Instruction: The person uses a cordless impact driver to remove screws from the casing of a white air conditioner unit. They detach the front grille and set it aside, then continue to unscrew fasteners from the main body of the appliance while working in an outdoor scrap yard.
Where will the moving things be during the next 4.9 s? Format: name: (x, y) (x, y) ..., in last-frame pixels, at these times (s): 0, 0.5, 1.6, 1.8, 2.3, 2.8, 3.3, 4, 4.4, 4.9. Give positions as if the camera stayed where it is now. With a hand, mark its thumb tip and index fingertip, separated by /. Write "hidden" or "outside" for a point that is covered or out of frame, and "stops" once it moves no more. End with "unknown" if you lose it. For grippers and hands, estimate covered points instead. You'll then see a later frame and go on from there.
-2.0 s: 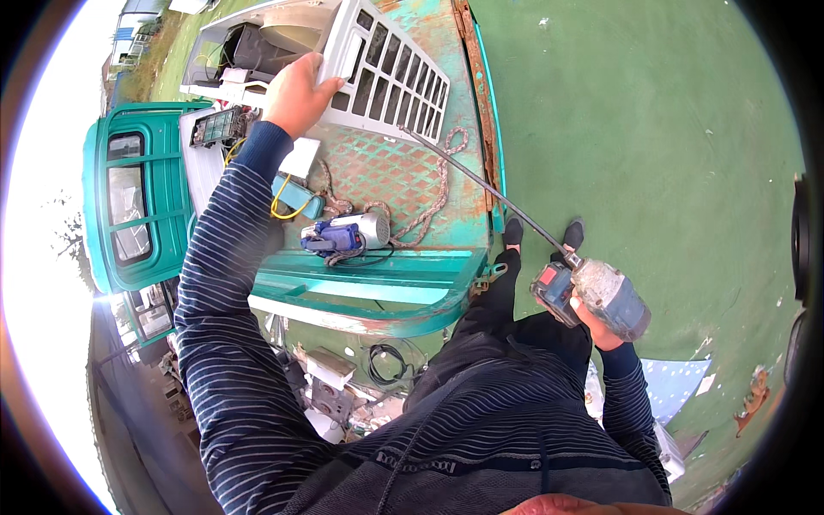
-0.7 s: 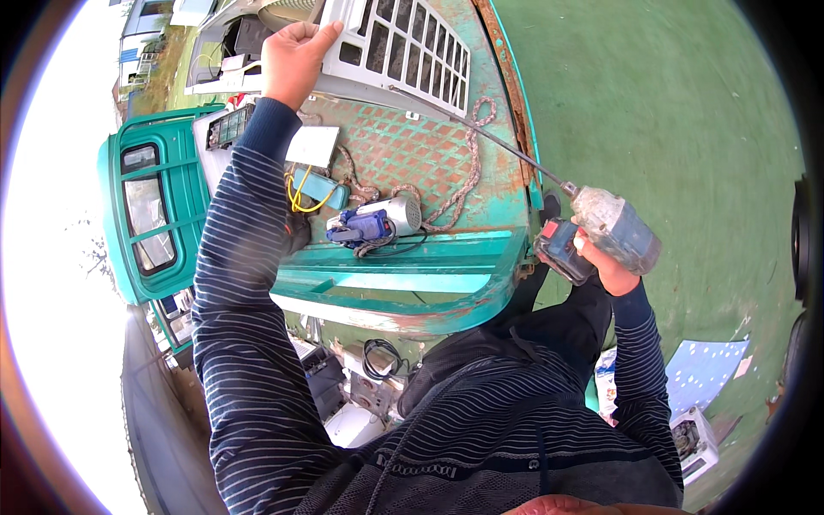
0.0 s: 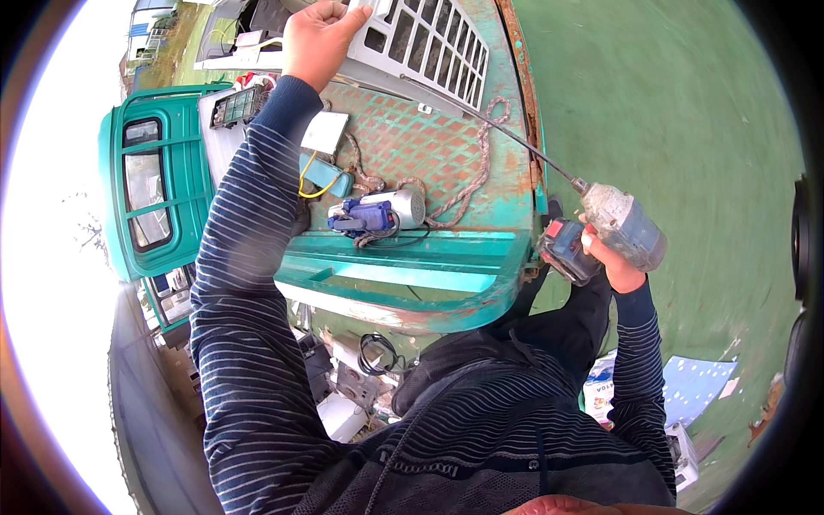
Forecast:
cordless impact driver: (617, 230) (619, 205) (623, 207) (623, 205) (627, 209) (617, 208) (628, 243) (623, 241) (615, 240) (613, 233)
long screwdriver bit: (494, 124) (496, 109) (521, 88) (522, 88) (523, 97) (501, 113) (538, 168) (540, 169) (529, 166) (523, 164)
left hand: (372, 11)/(360, 23) (347, 16)/(344, 27) (355, 1)/(356, 3) (349, 6)/(352, 6) (353, 6)/(351, 10) (279, 65)/(291, 60) (487, 162)/(491, 158) (494, 138)/(499, 136) (466, 129)/(476, 129) (458, 126)/(469, 128)
right hand: (590, 236)/(589, 214) (593, 217)/(587, 198) (602, 217)/(599, 201) (601, 216)/(600, 200) (599, 216)/(599, 200) (587, 219)/(593, 194) (617, 233)/(613, 221) (603, 245)/(606, 226) (596, 250)/(603, 227) (597, 241)/(600, 220)

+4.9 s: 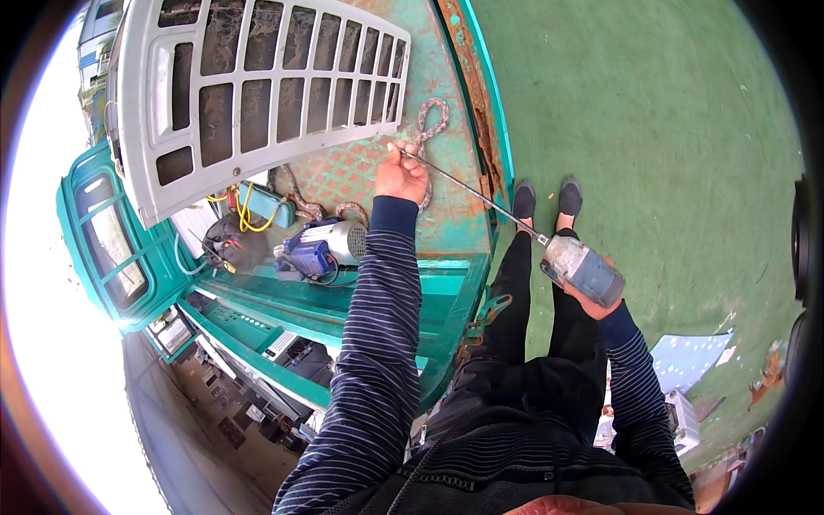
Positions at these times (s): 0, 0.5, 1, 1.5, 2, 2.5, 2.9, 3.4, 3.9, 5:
cordless impact driver: (583, 272) (584, 238) (577, 228) (597, 230) (605, 244) (593, 276) (604, 283) (686, 300) (732, 241) hidden
long screwdriver bit: (469, 189) (475, 172) (471, 160) (475, 158) (480, 168) (478, 194) (506, 194) (638, 196) (676, 188) hidden
left hand: (388, 143)/(400, 144) (386, 143)/(400, 146) (381, 131)/(395, 130) (385, 129)/(398, 125) (391, 133)/(402, 130) (409, 144)/(419, 149) (428, 158)/(437, 162) (459, 192)/(461, 192) (493, 186)/(499, 185) outside
right hand: (562, 283)/(568, 255) (569, 249)/(562, 241) (565, 235)/(558, 236) (577, 240)/(570, 233) (581, 257)/(575, 245) (575, 269)/(574, 253) (581, 293)/(582, 269) (670, 313)/(671, 301) (721, 268)/(721, 266) unknown

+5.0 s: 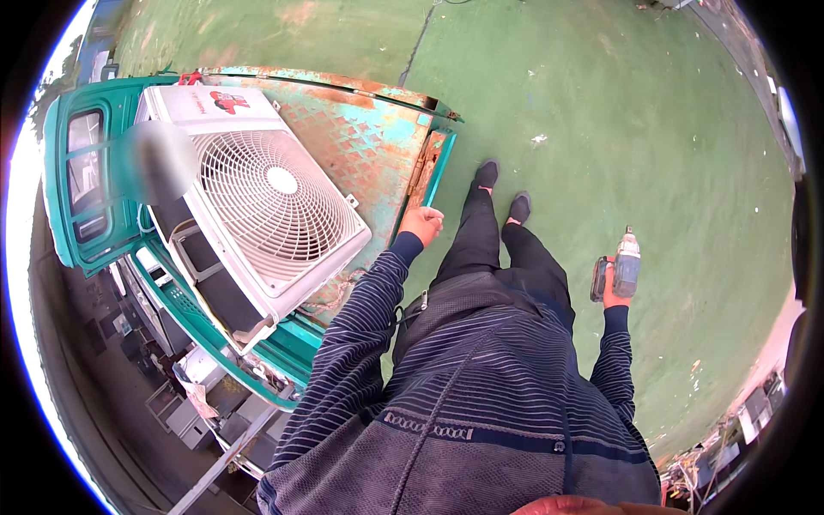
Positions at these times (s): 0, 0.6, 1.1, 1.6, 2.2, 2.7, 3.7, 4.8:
cordless impact driver: (623, 269) (525, 372) hidden hidden hidden (622, 185) hidden hidden
long screwdriver bit: hidden (556, 254) (556, 254) (561, 243) (555, 84) outside outside outside
left hand: (438, 218)/(439, 217) (441, 156)/(442, 161) (545, 255)/(540, 251) (548, 244)/(545, 239) (543, 95)/(544, 104) outside outside outside
right hand: (606, 271)/(611, 263) (513, 369)/(516, 377) (520, 297)/(520, 301) (522, 273)/(521, 276) (571, 266)/(572, 269) (609, 171)/(613, 172) (595, 6)/(600, 10) unknown

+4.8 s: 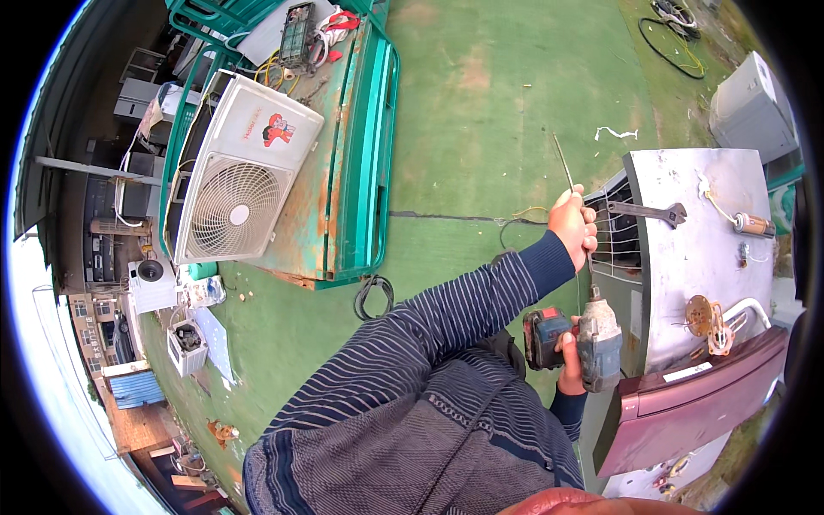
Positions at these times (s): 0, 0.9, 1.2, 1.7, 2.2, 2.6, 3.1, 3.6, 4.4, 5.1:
cordless impact driver: (592, 342) (605, 334) (612, 334) (612, 315) (623, 322) (620, 330) (624, 323) (602, 358) (572, 376) (511, 360)
long screwdriver bit: (575, 206) (663, 216) (690, 231) (709, 263) (741, 280) (724, 290) (725, 287) (680, 339) (655, 345) (543, 259)
left hand: (578, 199)/(585, 195) (656, 214)/(667, 225) (679, 229)/(685, 237) (692, 239)/(692, 249) (723, 261)/(723, 276) (707, 273)/(702, 284) (704, 268)/(700, 278) (658, 256)/(654, 260) (644, 175)/(641, 173) (480, 245)/(487, 242)
right hand: (567, 337)/(577, 320) (588, 322)/(610, 313) (599, 317)/(625, 313) (600, 313)/(628, 312) (615, 313)/(645, 318) (610, 321)/(635, 320) (640, 332)/(623, 299) (601, 360)/(606, 346) (573, 377)/(581, 366) (501, 365)/(514, 345)

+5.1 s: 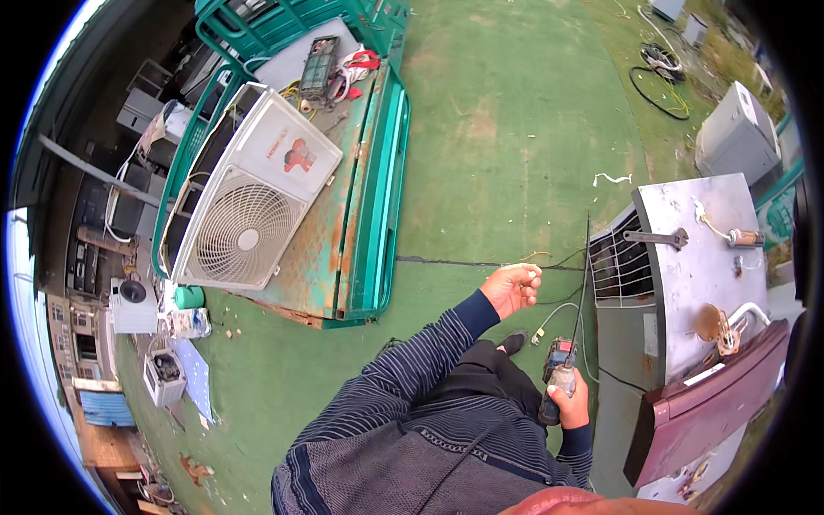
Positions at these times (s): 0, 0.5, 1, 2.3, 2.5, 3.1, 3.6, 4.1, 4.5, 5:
cordless impact driver: (559, 384) (395, 419) (275, 462) (301, 373) (309, 356) (343, 362) (323, 347) (318, 335) stops
long screwdriver bit: (583, 286) (326, 372) (238, 436) (233, 343) (243, 324) (309, 315) (299, 304) (295, 293) stops
left hand: (531, 274)/(536, 272) (309, 369)/(316, 366) (223, 419)/(226, 421) (195, 323)/(198, 324) (203, 304)/(207, 304) (286, 286)/(289, 288) (278, 274)/(284, 276) (275, 263)/(280, 263) stops
right hand: (552, 389)/(558, 370) (390, 440)/(397, 412) (269, 472)/(278, 450) (292, 387)/(288, 375) (299, 370)/(296, 358) (331, 363)/(332, 360) (313, 348)/(312, 345) (308, 334)/(305, 333) stops

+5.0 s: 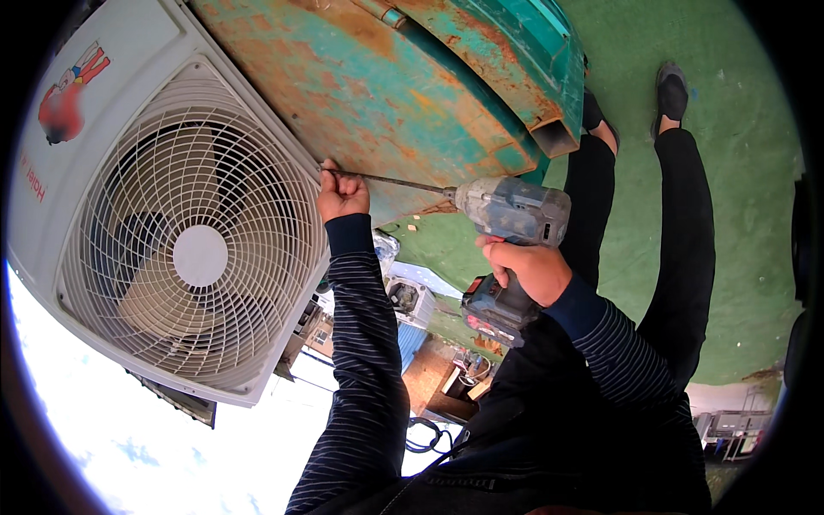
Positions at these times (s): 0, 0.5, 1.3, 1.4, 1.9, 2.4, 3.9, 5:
cordless impact driver: (512, 223) (518, 225) (513, 220) (515, 219) (513, 220) (547, 275) hidden outside
long screwdriver bit: (388, 180) (389, 182) (385, 179) (383, 176) (379, 178) (360, 203) outside outside
left hand: (319, 171)/(327, 161) (321, 171)/(327, 163) (333, 183)/(338, 179) (351, 197)/(355, 196) (379, 263)/(373, 249) (348, 216)/(361, 214) (200, 2)/outside (206, 14)/(207, 2)
right hand: (494, 254)/(491, 257) (499, 247)/(490, 249) (495, 247)/(492, 251) (494, 247)/(491, 251) (493, 246)/(487, 247) (513, 310)/(509, 288) unknown

